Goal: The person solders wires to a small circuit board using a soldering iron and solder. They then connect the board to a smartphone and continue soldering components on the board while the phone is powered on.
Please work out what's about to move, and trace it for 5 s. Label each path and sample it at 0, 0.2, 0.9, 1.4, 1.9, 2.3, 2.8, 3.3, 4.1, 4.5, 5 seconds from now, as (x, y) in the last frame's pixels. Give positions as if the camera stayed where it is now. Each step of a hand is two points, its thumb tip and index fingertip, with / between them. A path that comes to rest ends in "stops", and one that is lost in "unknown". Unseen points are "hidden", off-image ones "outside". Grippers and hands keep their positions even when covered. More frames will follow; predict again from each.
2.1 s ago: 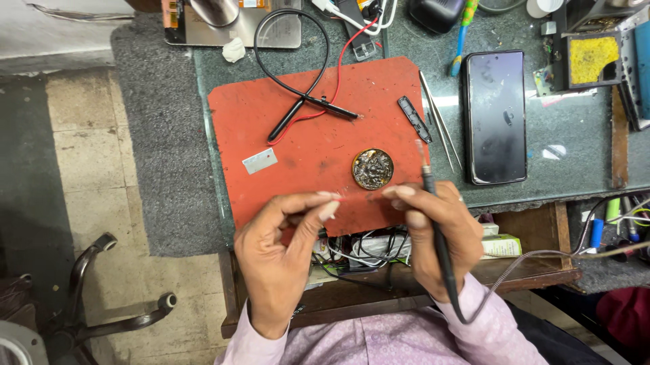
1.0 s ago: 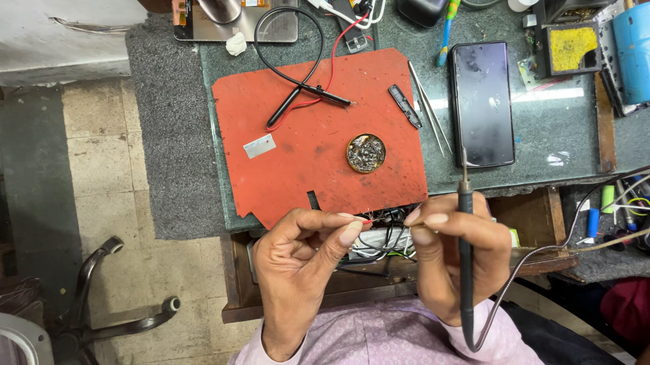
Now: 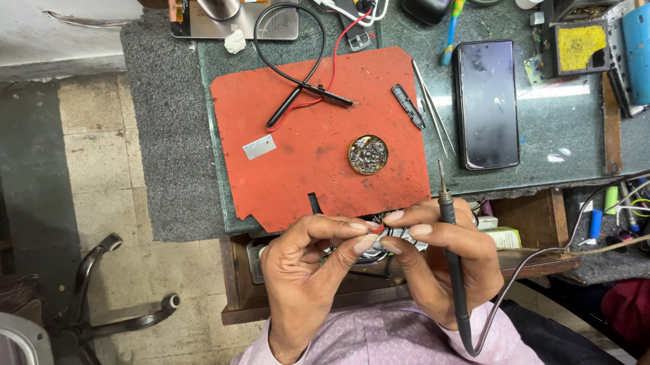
black soldering iron: (454, 260) (455, 258) (457, 243) (447, 234) (431, 217) (416, 222) (410, 225) stops
loose red earbud wire: (377, 230) (379, 231) (371, 220) (358, 208) (345, 165) (324, 184) (326, 183) (325, 183) (329, 178) (342, 164) (341, 163)
left hand: (363, 243)/(360, 231) (365, 243)/(360, 231) (362, 235)/(353, 225) (353, 219)/(341, 209) (341, 176)/(333, 164) (338, 176)/(330, 165) (341, 175)/(331, 165) stops
right hand: (387, 244)/(424, 226) (395, 234)/(427, 223) (407, 221)/(435, 213) (412, 219)/(422, 199) (405, 188)/(411, 169) (386, 195)/(392, 179) (380, 199)/(381, 180) (379, 199)/(380, 181) (379, 199)/(380, 181) (382, 197)/(387, 179) (379, 197)/(382, 179)

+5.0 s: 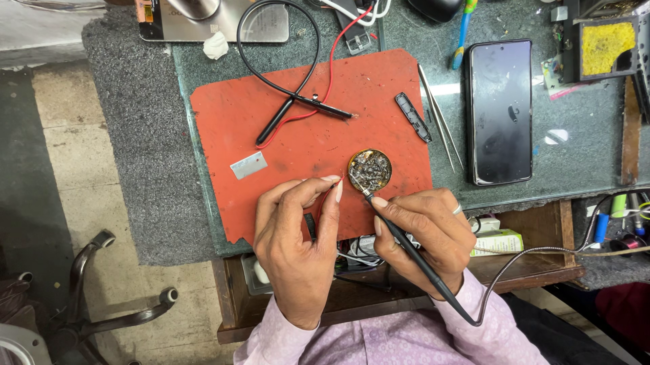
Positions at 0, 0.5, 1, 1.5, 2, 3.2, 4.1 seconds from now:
black soldering iron: (412, 250) (410, 250) (412, 251) (416, 252) (442, 273) outside outside
loose red earbud wire: (336, 182) (336, 183) (337, 182) (339, 182) (364, 244) (350, 275) (324, 252)
left hand: (337, 191)/(326, 181) (337, 192)/(325, 180) (338, 191)/(327, 179) (337, 193)/(326, 183) (352, 252)/(335, 240) (338, 283)/(320, 268) (318, 262)/(303, 247)
right hand: (378, 216)/(381, 200) (377, 218)/(381, 201) (378, 215)/(381, 198) (385, 213)/(389, 197) (386, 243)/(406, 227) outside (559, 122)/(632, 101)

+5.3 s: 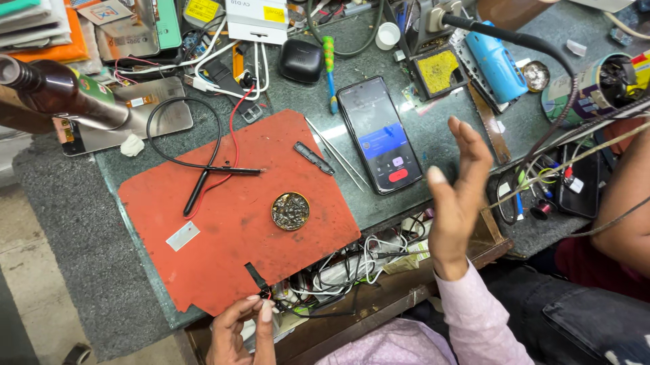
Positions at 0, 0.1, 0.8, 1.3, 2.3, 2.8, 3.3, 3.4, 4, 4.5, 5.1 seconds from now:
loose red earbud wire: (269, 298) (271, 297) (276, 288) (277, 292) (272, 306) (276, 314) (235, 321) (223, 301) (241, 259) (171, 281) outside
black neckband earphones: (181, 98) (181, 98) (181, 98) (181, 98) (181, 98) (181, 98) (181, 98) (198, 91) (206, 127) (192, 108) (187, 119)
round solder tin: (290, 211) (290, 211) (290, 211) (290, 211) (290, 211) (304, 196) (293, 112) stops
left hand: (265, 308)/(248, 298) (265, 306)/(250, 298) (273, 302)/(258, 292) (273, 305)/(260, 295) (272, 316)/(261, 305) (275, 320)/(264, 314) (234, 334)/(200, 323) (228, 319)/(175, 314) (265, 237)/(239, 210) (195, 249)/(167, 228) (158, 298)/(133, 287)
right hand: (436, 177)/(465, 135) (460, 199)/(476, 166) (539, 173)/(571, 159) (490, 182)/(530, 167) (347, 172)/(390, 124) (286, 222)/(296, 164) (261, 185)/(261, 159) (258, 186)/(258, 170) (277, 258)/(275, 251) (237, 146)/(240, 102) (179, 190)/(197, 139)

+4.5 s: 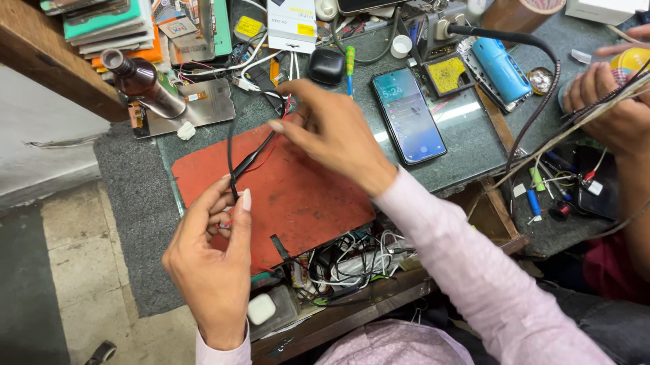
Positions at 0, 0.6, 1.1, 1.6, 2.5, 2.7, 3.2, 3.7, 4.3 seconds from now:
loose red earbud wire: (223, 224) (200, 282) (249, 256) (270, 219) (283, 235) (276, 240) (281, 227) (276, 230) (275, 231)
black neckband earphones: (242, 106) (242, 108) (337, 139) (337, 118) (350, 155) (352, 113) (339, 125) (337, 110) (320, 107)
left hand: (244, 201)/(225, 182) (216, 230)/(199, 219) (283, 227)/(273, 216) (293, 200)/(282, 198) (301, 213)/(301, 200) (299, 213)/(298, 202) (299, 200)/(296, 190) (295, 201)/(292, 189) (295, 206)/(292, 196)
right hand: (281, 126)/(286, 93) (269, 99)/(283, 69) (403, 168)/(404, 139) (368, 122)/(361, 101) (395, 252)/(403, 252) (425, 221)/(423, 211) (390, 215)/(409, 165) (381, 143)/(382, 125) (356, 166)/(355, 151)

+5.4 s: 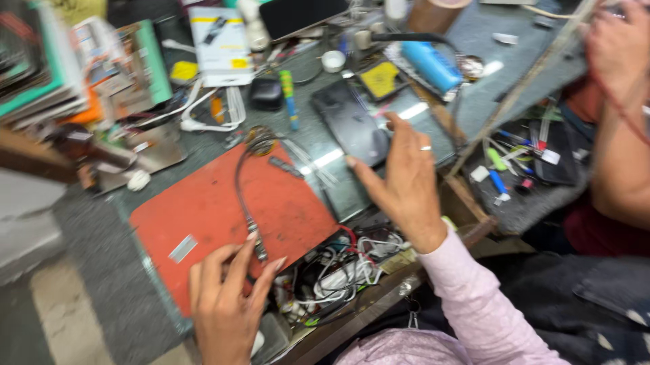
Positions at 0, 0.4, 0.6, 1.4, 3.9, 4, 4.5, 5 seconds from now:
black soldering iron: (402, 36) (402, 36) (402, 36) (402, 36) hidden hidden (343, 257) (337, 260)
loose red earbud wire: (251, 282) hidden hidden hidden (223, 316) (223, 318) (226, 316) (228, 316)
black neckband earphones: (264, 140) (260, 144) (257, 149) stops
black smartphone: (351, 124) (339, 127) (342, 137) (226, 223) (241, 226) stops
left hand: (275, 266)/(251, 239) (263, 269)/(239, 248) (259, 274)/(236, 255) (253, 273)/(229, 255) (258, 284)/(244, 278) stops
right hand: (352, 160)/(389, 111) (344, 162)/(373, 107) (347, 164)/(380, 110) (259, 245)/(232, 191) (418, 123)/(417, 123) (405, 138)/(404, 135) (305, 259)/(306, 246) (296, 260)/(289, 252)

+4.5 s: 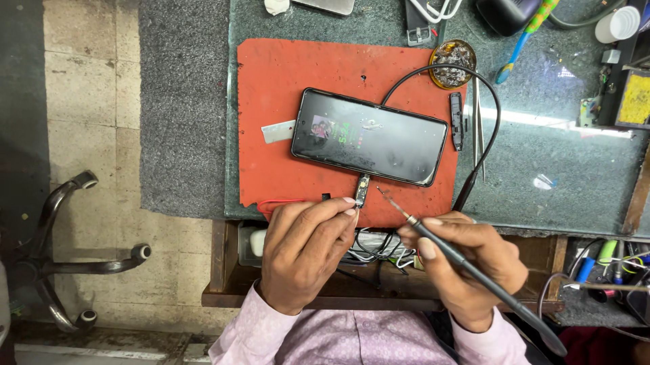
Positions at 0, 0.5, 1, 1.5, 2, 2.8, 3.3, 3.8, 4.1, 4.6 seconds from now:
black soldering iron: (467, 266) (464, 265) (476, 271) (578, 298) (537, 220) (524, 207) outside (493, 325) (493, 297) (464, 283)
loose red earbud wire: (272, 204) (274, 205) (269, 203) (271, 196) (275, 181) (283, 151) (288, 119) stops
metal tweezers: (478, 127) (478, 127) (478, 127) (478, 127) (478, 127) (477, 125) (580, 131) (309, 261) (287, 229) (285, 249)
left hand: (352, 218)/(349, 213) (353, 215)/(350, 209) (355, 220)/(353, 209) (358, 224)/(352, 205) (339, 228)/(330, 202) (262, 97)/(270, 25) (354, 161)/(349, 106) (330, 271)/(332, 256) (305, 237)/(293, 223) (311, 241)/(306, 229)
right hand: (421, 233)/(433, 223) (411, 227)/(411, 214) (418, 232)/(418, 216) (537, 215)/(545, 199) (495, 156)/(521, 132) (487, 165)/(518, 141) (580, 192)/(623, 178) (424, 274)/(429, 252) (460, 265)/(440, 214) (436, 254)/(421, 216)

